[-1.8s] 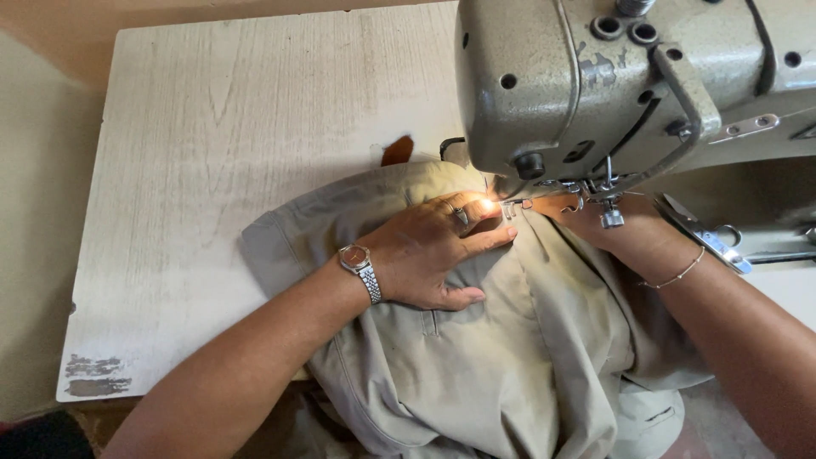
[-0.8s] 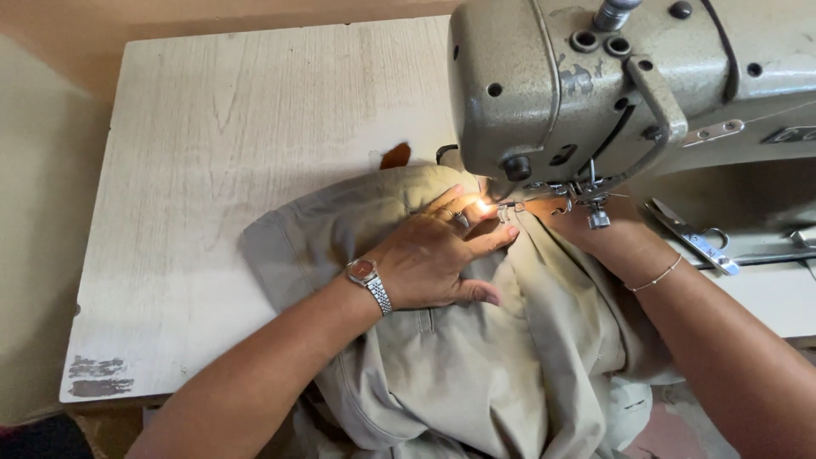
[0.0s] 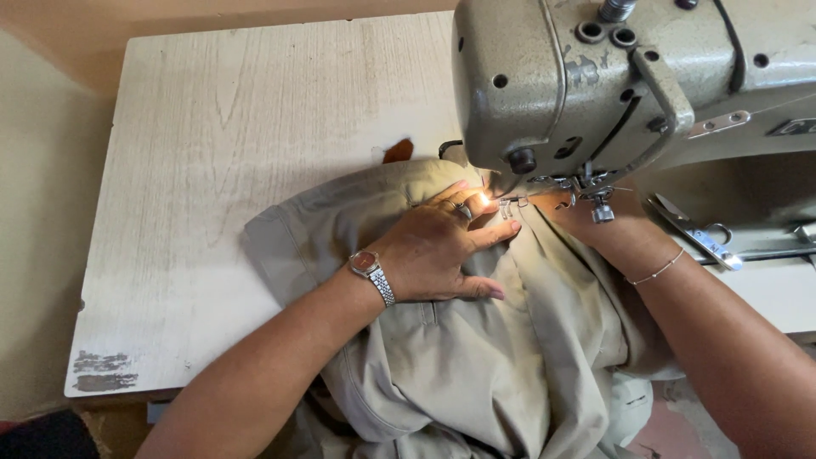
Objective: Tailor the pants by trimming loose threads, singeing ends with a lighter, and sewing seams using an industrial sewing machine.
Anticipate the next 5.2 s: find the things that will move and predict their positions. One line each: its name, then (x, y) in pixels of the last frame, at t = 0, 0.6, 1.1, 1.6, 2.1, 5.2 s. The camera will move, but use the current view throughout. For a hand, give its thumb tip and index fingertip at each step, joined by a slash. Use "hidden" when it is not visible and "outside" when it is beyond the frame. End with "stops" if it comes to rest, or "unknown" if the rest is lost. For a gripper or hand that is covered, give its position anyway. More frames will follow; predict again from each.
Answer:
left hand: (502, 300)/(517, 225) (508, 292)/(520, 220) (507, 295)/(523, 218) (490, 300)/(519, 235) (496, 296)/(523, 229) (542, 441)/(517, 415)

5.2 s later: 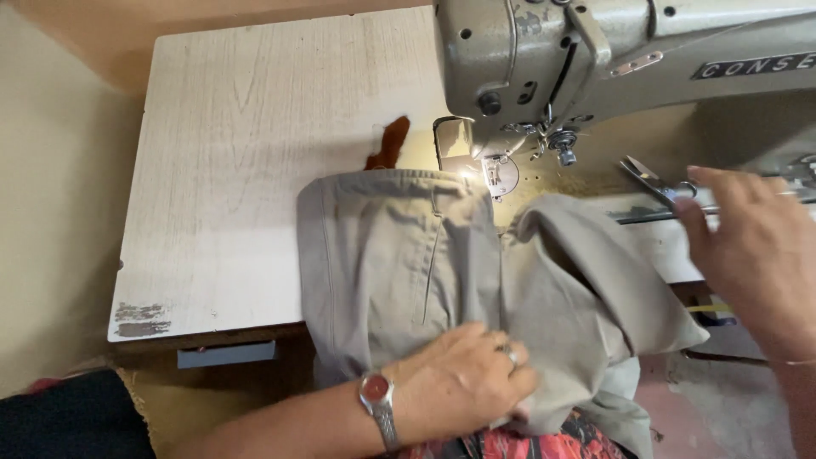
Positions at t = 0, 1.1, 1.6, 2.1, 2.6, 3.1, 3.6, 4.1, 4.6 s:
khaki pants: (485, 293) (485, 306) (479, 297) (477, 298) (482, 312) (482, 309) (484, 302) stops
metal thread snips: (666, 191) (801, 157) (702, 189) (620, 215) (550, 237) (528, 235) (539, 237) (536, 231) (531, 196)
left hand: (537, 409)/(513, 385) (507, 239)/(499, 212) (501, 247)/(502, 205) (500, 266)/(508, 218) (500, 247)/(500, 205) (504, 250)/(529, 207) (503, 215)/(513, 218) (505, 216)/(512, 223) (501, 218)/(499, 222)
right hand: (681, 198)/(695, 170) (643, 219)/(674, 199) unknown

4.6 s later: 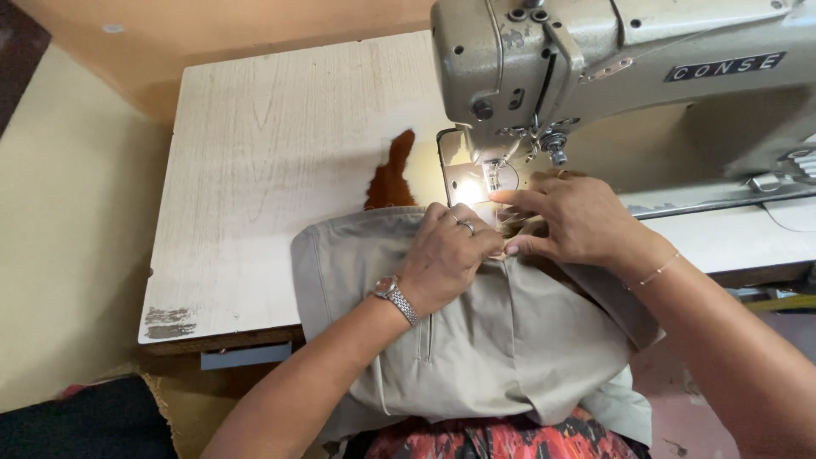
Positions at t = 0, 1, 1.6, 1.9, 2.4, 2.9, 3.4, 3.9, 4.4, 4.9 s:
khaki pants: (482, 325) (464, 342) (452, 338) (456, 342) (446, 324) (439, 307) (451, 288) (432, 293) (432, 289) (427, 297)
metal thread snips: (520, 223) (558, 374) (495, 257) (503, 248) (596, 352) (514, 345) (505, 363) (483, 303) (463, 297) (529, 293)
left hand: (498, 242)/(497, 246) (456, 260)/(463, 268) (453, 258)/(460, 267) (465, 257)/(462, 268) (400, 273)/(412, 294) (417, 311)/(422, 300) (447, 296)/(446, 300) (433, 303)/(435, 306) (442, 302)/(437, 310) (434, 330)/(437, 335)
right hand: (508, 254)/(502, 200) (537, 393)/(541, 347) (519, 249)/(505, 243) (519, 243)/(513, 234) (594, 357)/(573, 337) (496, 335)/(494, 314) (491, 335)/(483, 328) (482, 307)/(485, 285) (460, 300)/(464, 284) (500, 311)/(521, 282)

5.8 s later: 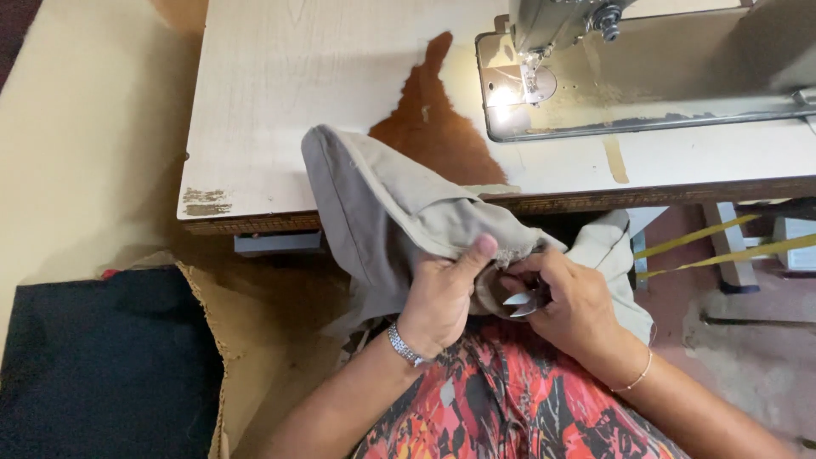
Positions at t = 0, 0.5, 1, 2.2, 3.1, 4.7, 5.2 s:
metal thread snips: (528, 301) (566, 281) (553, 246) (603, 290) (554, 252) hidden hidden
gray plastic drawer: (277, 242) (277, 242) (277, 242) (277, 242) (277, 242) (298, 268) (285, 270)
left hand: (502, 241)/(490, 210) (503, 271)/(501, 268) (505, 264)/(497, 243) (501, 266)/(498, 252) (501, 267)/(494, 251) (274, 262)/(274, 273) (268, 303)/(247, 315)
right hand: (513, 281)/(518, 273) (525, 296)/(534, 299) (550, 250)/(558, 227) (548, 296)/(567, 294) (542, 268)/(547, 238) unknown

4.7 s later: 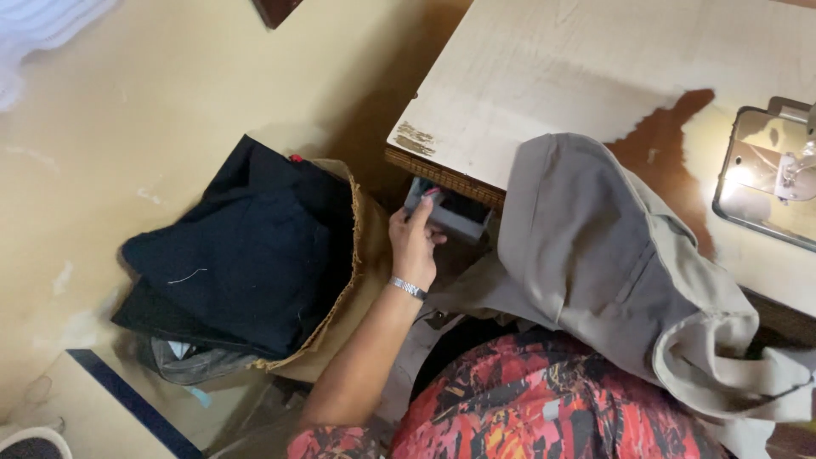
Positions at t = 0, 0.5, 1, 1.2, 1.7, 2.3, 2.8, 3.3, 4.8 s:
khaki pants: (625, 274) (625, 274) (625, 274) (625, 274) (625, 274) (625, 274) (624, 237) (666, 240) (667, 245)
blue lighter: hidden (417, 189) (417, 189) (446, 200) (549, 240) (803, 338) (787, 318) outside outside
red pencil: hidden (428, 210) (445, 208) stops
left hand: (431, 197)/(419, 206) (408, 226)/(384, 227) (425, 216)/(424, 226) (411, 196)/(425, 190) (400, 180)/(404, 184) (729, 375)/(722, 347) (708, 283)/(700, 276) (761, 301)/(767, 299) (746, 311)/(764, 310)

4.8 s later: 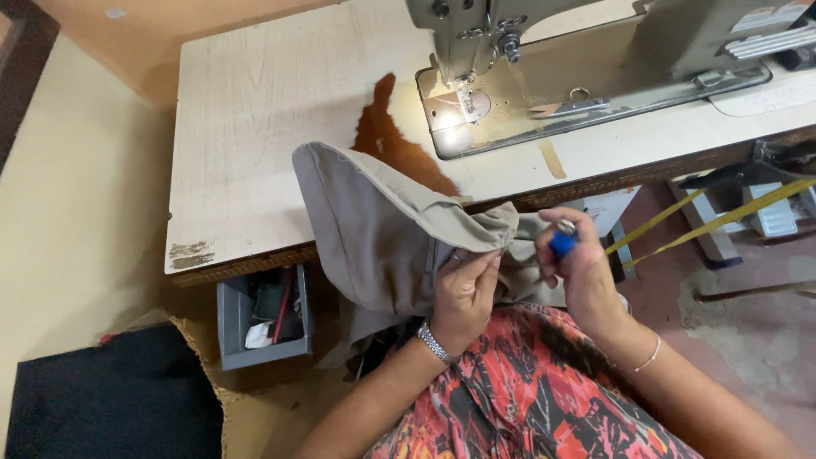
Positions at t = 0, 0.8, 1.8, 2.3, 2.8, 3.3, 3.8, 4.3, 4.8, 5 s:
khaki pants: (427, 242) (431, 247) (423, 246) (426, 238) (427, 237) (449, 262) (465, 288) (455, 300) (448, 297) (447, 298)
blue lighter: (564, 240) (566, 262) (578, 252) (532, 270) (534, 272) (599, 275) (584, 212) (524, 220) (492, 235) (487, 238)
left hand: (498, 258)/(506, 248) (497, 266)/(490, 257) (483, 266)/(473, 257) (451, 255)/(458, 263) (456, 262)/(467, 257) (438, 217)/(435, 215) (495, 283)/(483, 269) (470, 293)/(458, 267) (470, 299)/(448, 279) (472, 297)/(452, 272)
right hand: (576, 232)/(545, 218) (543, 268)/(543, 244) (549, 258)/(548, 246) (524, 281)/(516, 274) (521, 282)/(513, 273) (549, 295)/(553, 299) (571, 220)/(569, 218) (502, 241)/(510, 230) (467, 246)/(466, 228) (463, 257)/(465, 235)

